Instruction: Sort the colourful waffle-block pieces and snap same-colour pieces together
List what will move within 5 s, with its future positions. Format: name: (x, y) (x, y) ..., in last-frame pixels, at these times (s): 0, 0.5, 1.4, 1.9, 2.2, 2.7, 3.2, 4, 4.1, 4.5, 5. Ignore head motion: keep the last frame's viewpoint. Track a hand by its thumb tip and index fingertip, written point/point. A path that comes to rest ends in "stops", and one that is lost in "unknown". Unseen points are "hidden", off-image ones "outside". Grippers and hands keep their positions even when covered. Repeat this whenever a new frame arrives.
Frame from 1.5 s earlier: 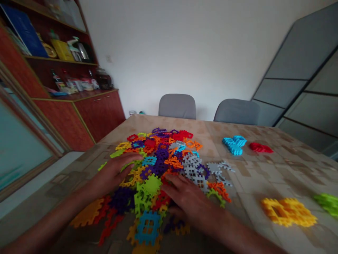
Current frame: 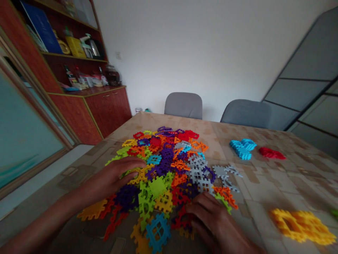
solid yellow waffle square: (186, 231) (186, 231) (186, 231) (186, 231) (186, 231) (186, 231) (186, 231) (186, 231) (186, 231) (193, 225) outside
solid yellow waffle square: (140, 241) (140, 241) (140, 241) (140, 241) (140, 241) (140, 241) (140, 241) (140, 241) (157, 247) hidden hidden
blue window waffle square: (158, 232) (158, 232) (158, 232) (158, 232) (158, 232) (158, 232) (164, 226) (170, 225) (167, 233) (174, 242) outside
left hand: (140, 174)/(147, 168) (156, 204)/(167, 197) (135, 162)/(139, 157) (141, 156)/(141, 151) (142, 161)/(144, 155) (151, 191)/(159, 183) (157, 246)/(176, 229) (169, 221)/(181, 222) (170, 227)/(180, 232) outside (163, 252)/(175, 235)
right hand: (192, 221)/(183, 218) (181, 209)/(174, 201) (199, 217)/(190, 218) (194, 226)/(185, 229) (199, 220)/(196, 229) (194, 213)/(189, 212) (204, 216)/(201, 222) (187, 223)/(188, 225) (188, 222)/(190, 228) (188, 222)/(194, 228) outside

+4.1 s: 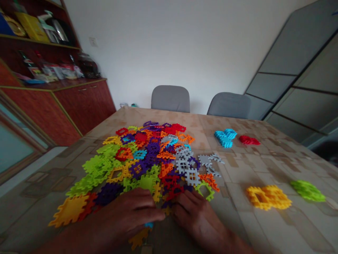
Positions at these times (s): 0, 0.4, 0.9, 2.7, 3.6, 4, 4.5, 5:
solid yellow waffle square: (168, 211) (174, 213) outside (201, 238) (202, 232) outside outside outside
solid yellow waffle square: (138, 238) hidden hidden (151, 251) outside outside outside outside
blue window waffle square: (149, 224) (155, 233) (166, 250) stops
left hand: (155, 217)/(165, 221) (169, 247)/outside (147, 242)/(160, 224) outside/(152, 222) outside/(177, 229) (117, 228)/(141, 209) (120, 206)/(138, 193) (117, 224)/(146, 207)
right hand: (175, 210)/(176, 215) (175, 210)/(179, 214) (192, 235)/(195, 235) outside/(185, 209) (208, 252)/(195, 218) outside/(174, 245) outside/(174, 241) outside/(171, 249)

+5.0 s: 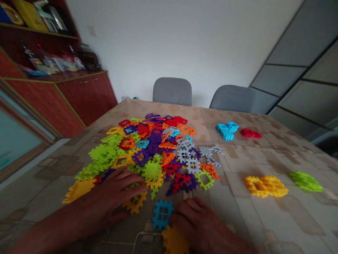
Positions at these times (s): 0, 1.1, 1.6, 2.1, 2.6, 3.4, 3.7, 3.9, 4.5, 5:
solid yellow waffle square: (175, 240) (202, 223) (199, 215) stops
solid yellow waffle square: (175, 242) (202, 225) (199, 217) stops
yellow window waffle square: (135, 200) (143, 224) (144, 221) (144, 221) (144, 221) (148, 218) stops
left hand: (122, 204)/(148, 191) (145, 218)/(156, 219) (147, 173)/(153, 169) (150, 191)/(165, 178) (152, 189)/(161, 183) (148, 212)/(163, 217) (150, 191)/(161, 177) (150, 191)/(164, 174) (146, 180)/(165, 182) (146, 176)/(166, 186)
right hand: (175, 233)/(171, 226) (212, 241)/(191, 211) (211, 235)/(186, 200) (210, 235)/(190, 204) (207, 235)/(189, 203) (209, 232)/(189, 198) (205, 221)/(190, 193) (206, 217)/(192, 201) (206, 226)/(190, 198) (209, 231)/(191, 197)

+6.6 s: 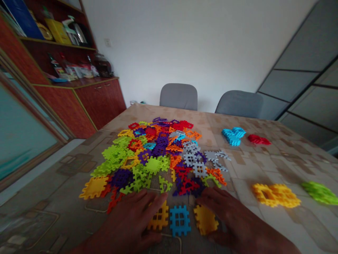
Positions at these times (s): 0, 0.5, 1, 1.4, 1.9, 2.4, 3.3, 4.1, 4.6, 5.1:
solid yellow waffle square: (205, 219) (205, 219) (205, 219) (205, 219) (205, 219) (205, 223) (204, 223) (203, 224) (213, 228) (303, 215)
solid yellow waffle square: (205, 221) (205, 221) (205, 221) (205, 221) (205, 221) (204, 225) (204, 225) (203, 226) (213, 229) (302, 217)
solid yellow waffle square: (95, 187) (89, 188) (97, 181) (133, 175) (219, 202) (210, 218) (207, 219) (206, 220) (221, 223) (307, 212)
yellow window waffle square: (158, 217) (158, 217) (158, 217) (158, 217) (158, 217) (157, 218) (156, 216) (155, 218) (180, 218) (209, 220)
yellow window waffle square: (158, 214) (157, 214) (157, 214) (157, 214) (157, 215) (157, 216) (156, 214) (155, 216) (180, 217) (209, 218)
left hand: (151, 231)/(166, 197) (106, 180)/(110, 171) (106, 186)/(112, 166) (131, 175)/(141, 163) (207, 208)/(210, 184) (155, 231)/(167, 201) (150, 222)/(165, 195) (145, 224)/(165, 197) unknown
right hand: (214, 238)/(194, 204) (209, 211)/(197, 198) (208, 207)/(196, 197) (207, 204)/(194, 189) (199, 222)/(193, 188) (216, 240)/(196, 210) (214, 240)/(196, 212) (212, 243)/(197, 210) (220, 248)/(207, 216) (308, 225)/(293, 204)

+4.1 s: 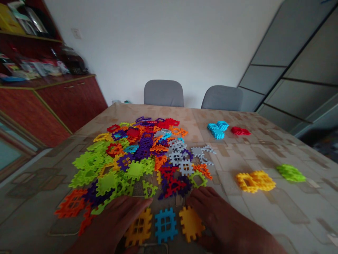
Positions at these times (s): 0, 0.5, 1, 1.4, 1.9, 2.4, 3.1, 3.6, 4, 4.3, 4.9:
solid yellow waffle square: (191, 224) (199, 227) (278, 198) (280, 208) (281, 204) (279, 202) (282, 204) stops
solid yellow waffle square: (191, 225) (200, 229) (278, 199) (280, 209) (281, 205) (279, 204) (282, 205) stops
solid yellow waffle square: (191, 222) (202, 225) (281, 195) (283, 206) (283, 203) (282, 200) (284, 203) stops
yellow window waffle square: (139, 228) (166, 224) (195, 220) (223, 206) (238, 196) (266, 178) (248, 189) hidden hidden hidden hidden
yellow window waffle square: (139, 226) (166, 223) (195, 218) (223, 205) (238, 194) (266, 176) (248, 188) hidden hidden hidden hidden
right hand: (200, 242)/(184, 210) (207, 247)/(193, 216) (283, 206)/(270, 188) (287, 218)/(272, 199) (287, 213)/(272, 193) (287, 209)/(278, 186) (277, 189)/(268, 177) (273, 189)/(263, 179) (273, 187)/(263, 178) (274, 187)/(262, 179) (289, 192)/(274, 182)

